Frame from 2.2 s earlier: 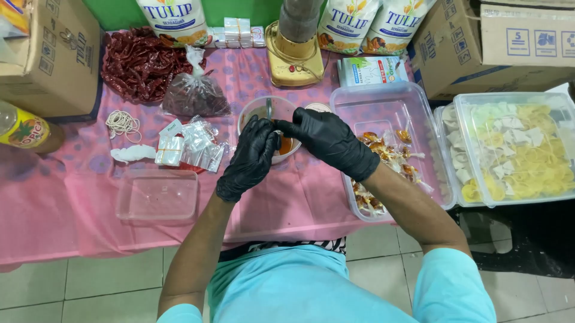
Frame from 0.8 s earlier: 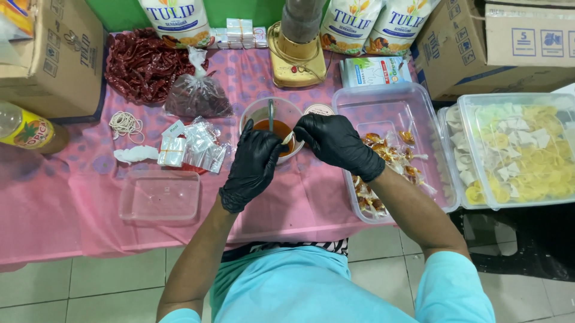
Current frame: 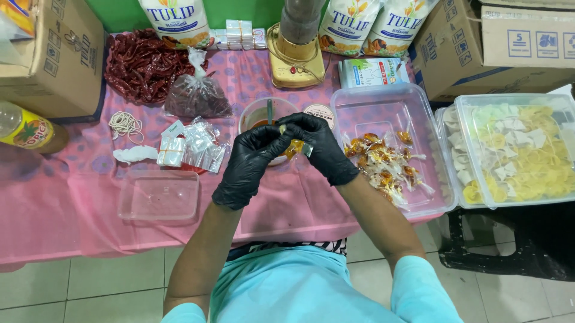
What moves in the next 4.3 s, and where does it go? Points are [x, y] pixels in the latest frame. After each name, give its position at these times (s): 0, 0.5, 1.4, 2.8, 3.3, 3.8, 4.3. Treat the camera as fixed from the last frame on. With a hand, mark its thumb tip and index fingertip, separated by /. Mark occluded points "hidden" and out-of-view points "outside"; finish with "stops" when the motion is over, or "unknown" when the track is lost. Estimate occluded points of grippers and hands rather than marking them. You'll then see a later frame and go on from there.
small plastic sauce packet: [295, 146] [281, 128] [271, 137] [279, 159] [273, 156] stops
left hand: [292, 136]/[286, 128] [275, 118]/[267, 122] [274, 139]/[270, 135] [279, 155]/[277, 149] [270, 147]/[267, 145] [271, 157]/[272, 151] [270, 153]/[270, 149]
right hand: [285, 124]/[280, 118] [268, 134]/[266, 137] [276, 141]/[278, 140] [278, 155]/[278, 151] [277, 151]/[277, 147] [277, 151]/[279, 149] [276, 151]/[276, 144]

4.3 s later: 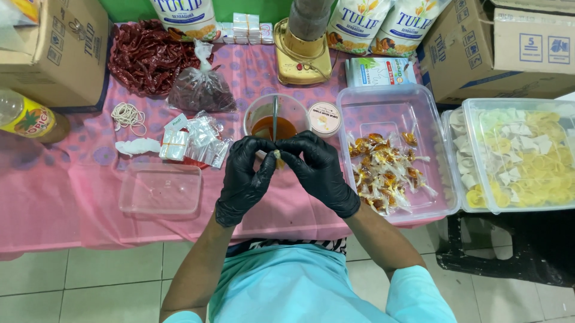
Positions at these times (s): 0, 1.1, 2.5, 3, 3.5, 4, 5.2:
small plastic sauce packet: [278, 159] [283, 166] [277, 168] [279, 168] [281, 170] [275, 183] [269, 167]
left hand: [274, 151]/[274, 147] [285, 159]/[286, 151] [281, 155]/[285, 156] [294, 164]/[286, 151] [279, 158]/[288, 157] [284, 161]/[292, 160] [286, 165]/[283, 161]
right hand: [280, 149]/[280, 142] [287, 148]/[286, 150] [289, 147]/[287, 143] [286, 145]/[289, 159] [283, 153]/[285, 160] [277, 164]/[284, 170] [285, 149]/[286, 163]

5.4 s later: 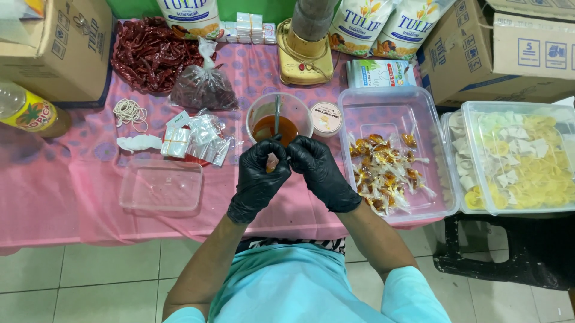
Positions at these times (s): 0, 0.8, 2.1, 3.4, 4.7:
small plastic sauce packet: [271, 163] [273, 164] [287, 142] hidden hidden
clear jar of chili oil: [325, 121] [325, 121] [325, 121] [325, 121] [306, 186]
round jar lid: [325, 118] [325, 118] [325, 118] [325, 118] [311, 183]
left hand: [290, 159]/[287, 155] [292, 161]/[287, 156] [286, 149]/[279, 137] [268, 154]/[269, 149] [327, 193]/[298, 161]
right hand: [290, 142]/[291, 157] [289, 145]/[294, 156] [283, 150]/[286, 138] [333, 149]/[347, 109] [298, 206]/[303, 156]

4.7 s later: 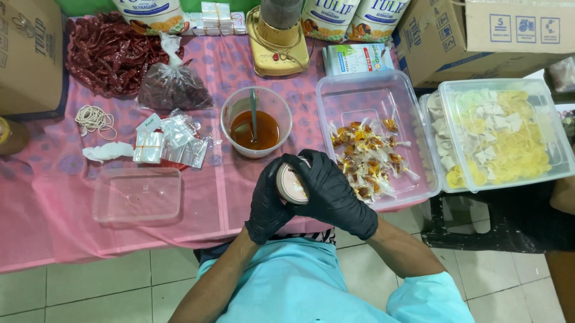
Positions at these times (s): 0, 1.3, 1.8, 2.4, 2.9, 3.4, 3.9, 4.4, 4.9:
clear jar of chili oil: [289, 187] [239, 180] [222, 175] [212, 155] [215, 134] [220, 134] [235, 140] stops
round jar lid: [295, 182] [286, 168] [284, 174] stops
metal spoon: [253, 115] [253, 115] [253, 115] [255, 124] [270, 125] [303, 120] [247, 134] [235, 136] [244, 139]
left hand: [312, 189]/[280, 159] [269, 186]/[227, 159] [248, 186]/[209, 152] [257, 162]/[194, 131] [255, 150]/[197, 116] [253, 143]/[200, 113] [260, 141]/[215, 116] stops
right hand: [284, 206]/[285, 154] [274, 182]/[298, 159] [269, 116]/[275, 109] [255, 107]/[259, 108] [274, 125]/[268, 124] [332, 112]/[321, 111] [254, 138]/[253, 137] [242, 134]/[237, 135] [249, 138]/[244, 141]

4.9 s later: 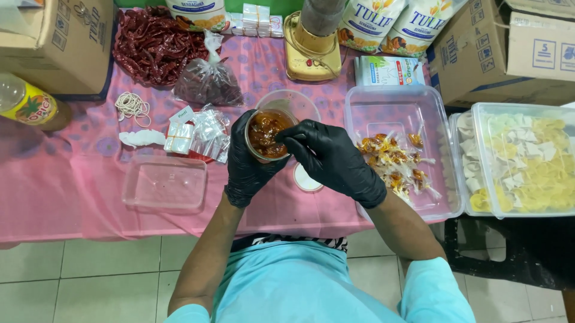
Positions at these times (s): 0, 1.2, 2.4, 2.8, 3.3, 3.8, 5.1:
clear jar of chili oil: [270, 135] [272, 131] [268, 129] [269, 130] [267, 128] [263, 124] [261, 111]
metal spoon: [282, 137] [291, 118] [289, 131] [288, 121] [290, 127] [282, 128] [312, 118]
left hand: [292, 142]/[254, 113] [289, 141]/[252, 108] [292, 140]/[251, 109] [288, 138]/[250, 107] [284, 139]/[245, 107] [285, 134]/[244, 102] [262, 131]/[253, 81]
right hand: [285, 137]/[280, 140] [296, 118]/[292, 118] [291, 130]/[289, 135] [297, 118]/[291, 119] [299, 120]/[294, 126] [287, 126]/[281, 130] [329, 118]/[320, 113]

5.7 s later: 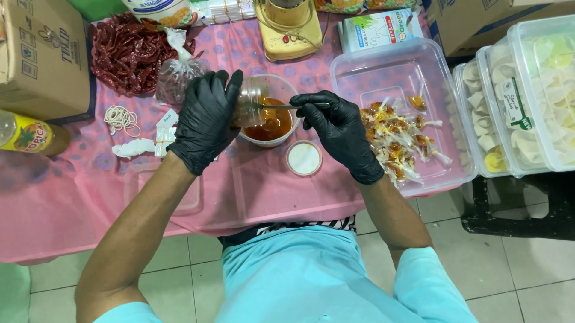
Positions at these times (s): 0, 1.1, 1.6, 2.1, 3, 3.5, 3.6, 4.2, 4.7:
clear jar of chili oil: [244, 102] [259, 105] [267, 102] [266, 103] [253, 104] [252, 101] stops
metal spoon: [287, 107] [299, 118] [284, 116] [287, 118] [294, 107] [285, 110] [282, 107] [278, 112] [272, 120]
left hand: [235, 123]/[241, 71] [248, 87]/[261, 71] [274, 87]/[257, 75] [275, 83]/[262, 73] [252, 124]/[260, 74] [240, 113]/[257, 73] [239, 110]/[257, 73] [248, 113]/[258, 72] [243, 119]/[254, 69]
right hand: [308, 105]/[297, 100] [324, 116]/[315, 113] [301, 115]/[294, 110] [310, 120]/[303, 113] [312, 106]/[305, 100] [295, 119]/[291, 108] [287, 115]/[284, 103] [289, 120]/[281, 110] [284, 134]/[276, 123]

